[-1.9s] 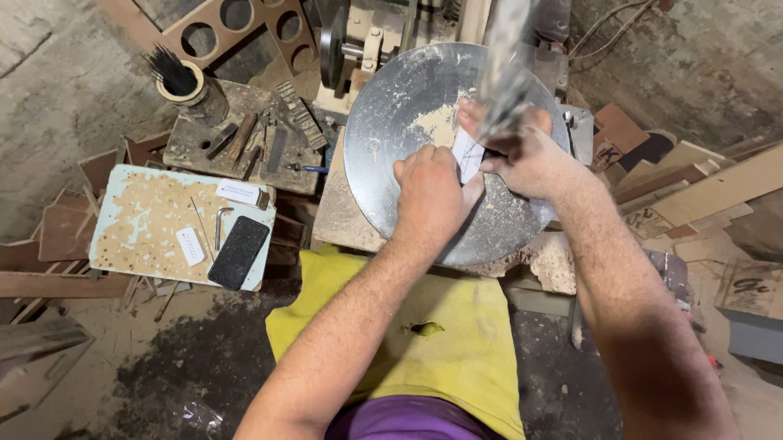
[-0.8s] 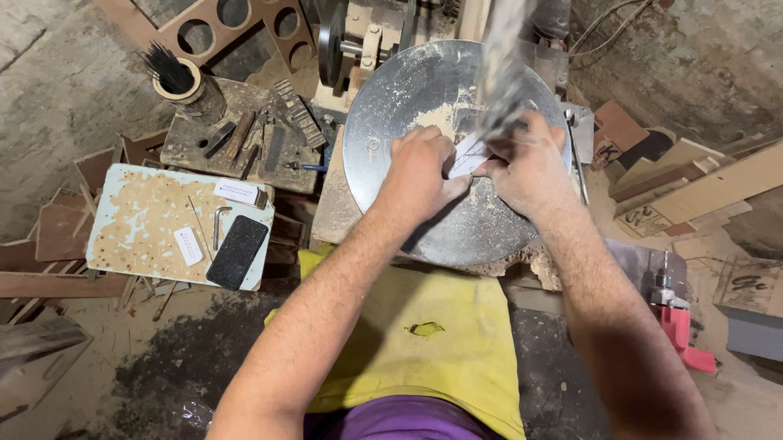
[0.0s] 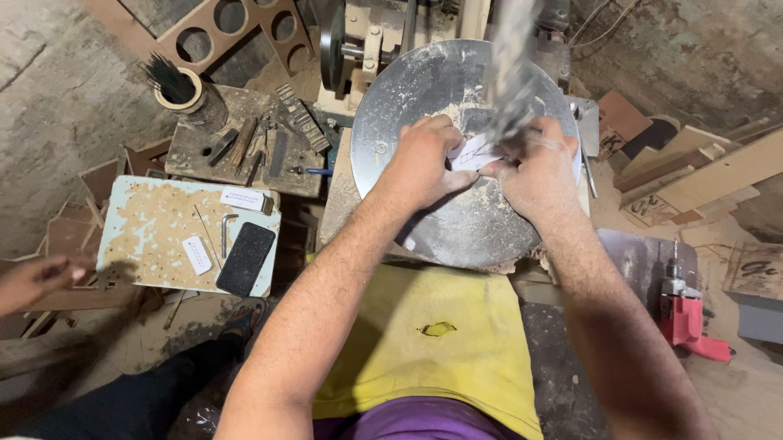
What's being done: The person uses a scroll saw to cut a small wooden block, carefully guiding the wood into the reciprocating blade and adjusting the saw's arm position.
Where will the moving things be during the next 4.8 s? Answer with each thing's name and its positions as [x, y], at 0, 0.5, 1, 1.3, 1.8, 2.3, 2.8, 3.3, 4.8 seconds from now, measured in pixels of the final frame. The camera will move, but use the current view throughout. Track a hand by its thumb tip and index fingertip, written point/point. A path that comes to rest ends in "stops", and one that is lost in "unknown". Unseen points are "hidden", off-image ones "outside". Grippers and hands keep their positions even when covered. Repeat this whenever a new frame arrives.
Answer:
left hand: [469, 181]/[454, 160] [471, 179]/[453, 161] [480, 182]/[454, 169] [479, 181]/[453, 168] [482, 184]/[453, 173] [477, 184]/[452, 176] [461, 184]/[446, 166] [462, 181]/[452, 160] [487, 185]/[457, 174]
right hand: [484, 169]/[525, 127] [483, 174]/[498, 146] [486, 166]/[467, 125] [487, 165]/[470, 139] [486, 163]/[452, 123] [481, 160]/[461, 123] [482, 172]/[490, 148] [486, 168]/[496, 147] [480, 147]/[467, 110]

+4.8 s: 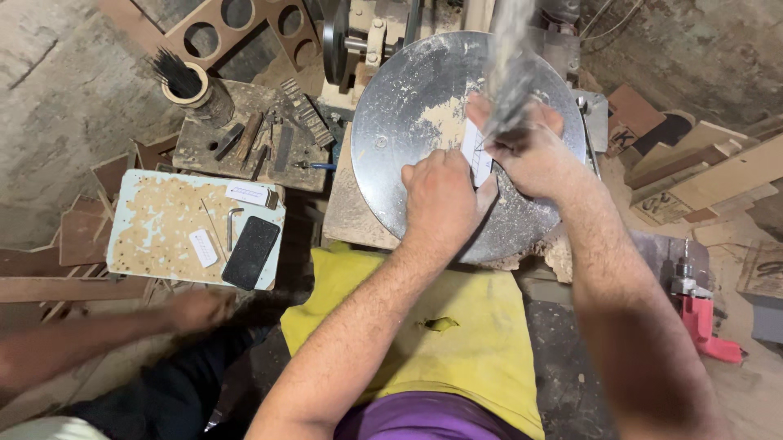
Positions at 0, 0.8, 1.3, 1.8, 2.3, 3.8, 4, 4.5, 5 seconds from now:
left hand: [490, 184]/[460, 172] [485, 187]/[456, 176] [464, 187]/[448, 169] [456, 181]/[447, 161] [464, 182]/[449, 161] [473, 180]/[457, 165] [470, 181]/[461, 157] [491, 180]/[460, 173] [487, 186]/[458, 178]
right hand: [483, 144]/[470, 106] [487, 155]/[473, 117] [487, 167]/[489, 157] [490, 163]/[493, 147] [491, 161]/[495, 151] [486, 164]/[488, 146] [488, 172]/[488, 155] [493, 154]/[458, 124] [487, 157]/[492, 101]

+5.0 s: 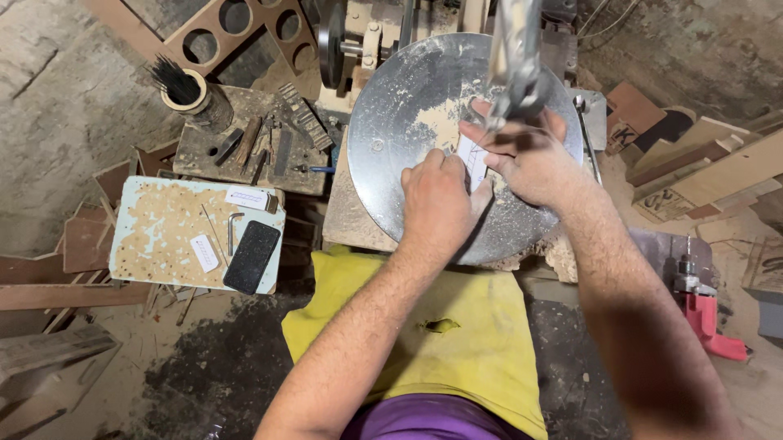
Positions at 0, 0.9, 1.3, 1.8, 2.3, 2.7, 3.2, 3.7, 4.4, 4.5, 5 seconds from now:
left hand: [488, 187]/[459, 179] [462, 188]/[459, 156] [462, 184]/[461, 152] [465, 181]/[461, 154] [472, 189]/[452, 176] [488, 187]/[460, 179] [488, 192]/[460, 186] [481, 193]/[456, 182] [457, 186]/[454, 156] stops
right hand: [487, 157]/[492, 102] [485, 173]/[485, 150] [485, 170]/[488, 151] [487, 168]/[492, 151] [483, 171]/[479, 146] [489, 166]/[466, 133] [486, 170]/[460, 140] [482, 171]/[473, 134] [477, 173]/[484, 146] [479, 173]/[483, 145] [479, 169]/[480, 131]

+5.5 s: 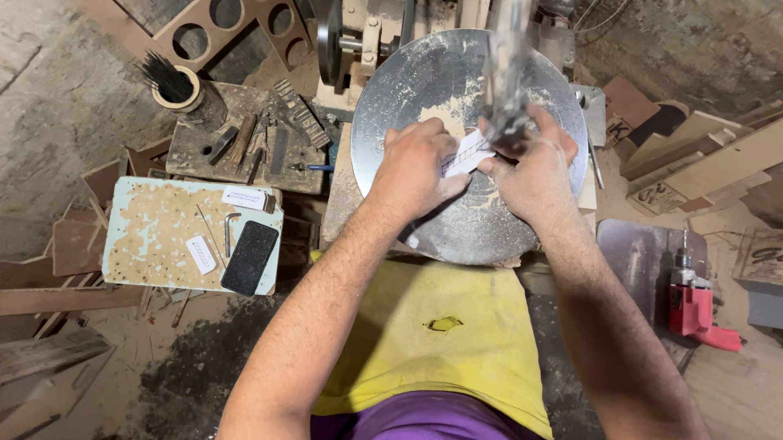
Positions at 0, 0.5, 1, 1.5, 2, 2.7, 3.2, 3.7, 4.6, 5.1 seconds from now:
small wooden block with white paper pattern: [469, 154] [467, 155] [470, 161] [463, 160] [473, 166] [467, 174] [460, 181] [459, 184] hidden hidden
scroll saw upper arm with metal blade clamp: [507, 81] [507, 81] [507, 81] [507, 81] [507, 81] [507, 81] [507, 81] [507, 71] [513, 61] [518, 42]
left hand: [461, 182]/[454, 156] [460, 183]/[451, 157] [471, 193]/[449, 180] [452, 186]/[445, 166] [483, 191]/[460, 184] [459, 203]/[442, 190] [453, 204]/[438, 188] [453, 202]/[437, 185] [485, 158]/[471, 144] [481, 145]/[471, 143]
right hand: [478, 168]/[484, 131] [477, 169]/[483, 135] [476, 174]/[481, 130] [467, 179]/[481, 144] [477, 179]/[466, 138] [575, 202]/[585, 167] [599, 119]/[608, 108] [497, 18]/[501, 47] [518, 109]/[577, 69] [493, 72]/[546, 56]

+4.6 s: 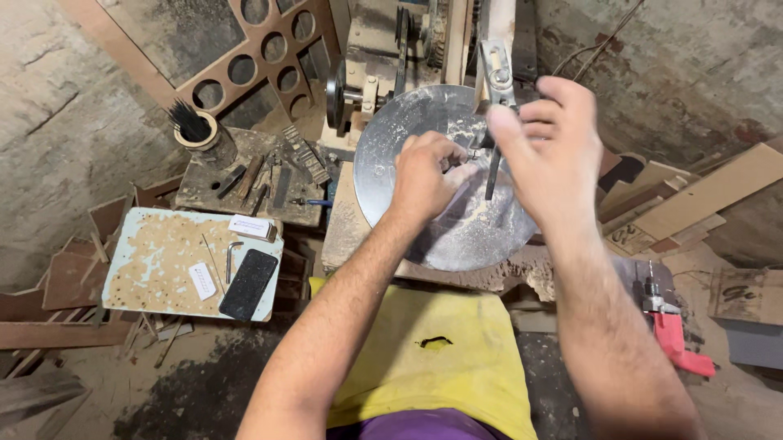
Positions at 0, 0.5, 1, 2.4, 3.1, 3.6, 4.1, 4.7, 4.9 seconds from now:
small wooden block with white paper pattern: hidden hidden hidden [457, 174] [207, 308] [214, 274] stops
small wooden block with white paper pattern: [250, 226] [250, 226] [250, 226] [250, 226] [250, 226] [250, 226] [249, 222] [463, 201] [516, 198]
scroll saw upper arm with metal blade clamp: [497, 76] [498, 71] [500, 70] [517, 55] stops
left hand: [474, 172]/[461, 161] [470, 163]/[461, 161] [467, 163]/[461, 162] [465, 198]/[443, 171] [222, 299]/[212, 316] [265, 237]/[231, 243] [274, 220]/[236, 222] [484, 222]/[448, 171] [497, 209]/[474, 168]
right hand: [501, 119]/[542, 93] [479, 99]/[518, 87] [480, 99]/[516, 85] [680, 113]/[598, 117] [500, 224]/[513, 228] [510, 218]/[523, 218] [497, 218]/[511, 224] [457, 254]/[485, 191] [502, 220]/[535, 182]

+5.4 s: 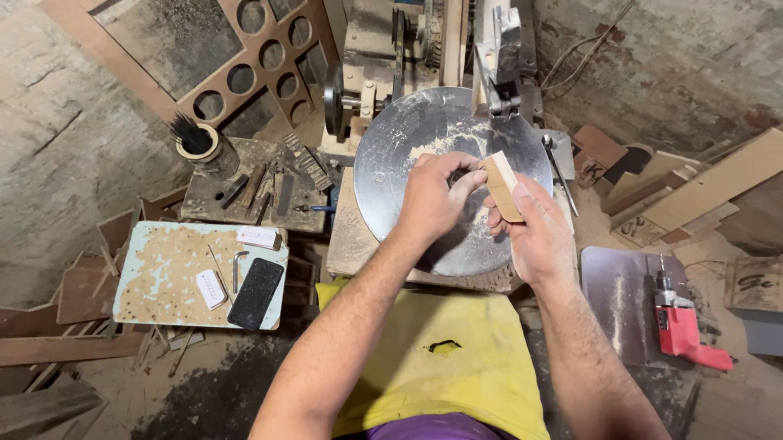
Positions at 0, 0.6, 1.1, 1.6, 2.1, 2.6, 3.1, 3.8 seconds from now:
small wooden block with white paper pattern: [504, 187] [507, 179] [481, 192] [475, 211] [468, 206] [472, 203] [472, 203] hidden
scroll saw upper arm with metal blade clamp: [499, 64] [499, 64] [499, 64] [499, 64] [499, 64] [491, 79] [491, 75] [486, 82]
left hand: [480, 176]/[474, 167] [485, 174]/[475, 173] [451, 182]/[457, 156] [473, 179]/[472, 157] [463, 169]/[453, 140] [479, 172]/[468, 141] [476, 165]/[467, 143] [478, 165]/[469, 158]
right hand: [525, 189]/[499, 176] [518, 187]/[504, 165] [476, 205]/[489, 178] [553, 75]/[545, 72] [504, 148]/[510, 145] [503, 106]/[542, 70] [535, 72]/[576, 41] [465, 187]/[514, 151]

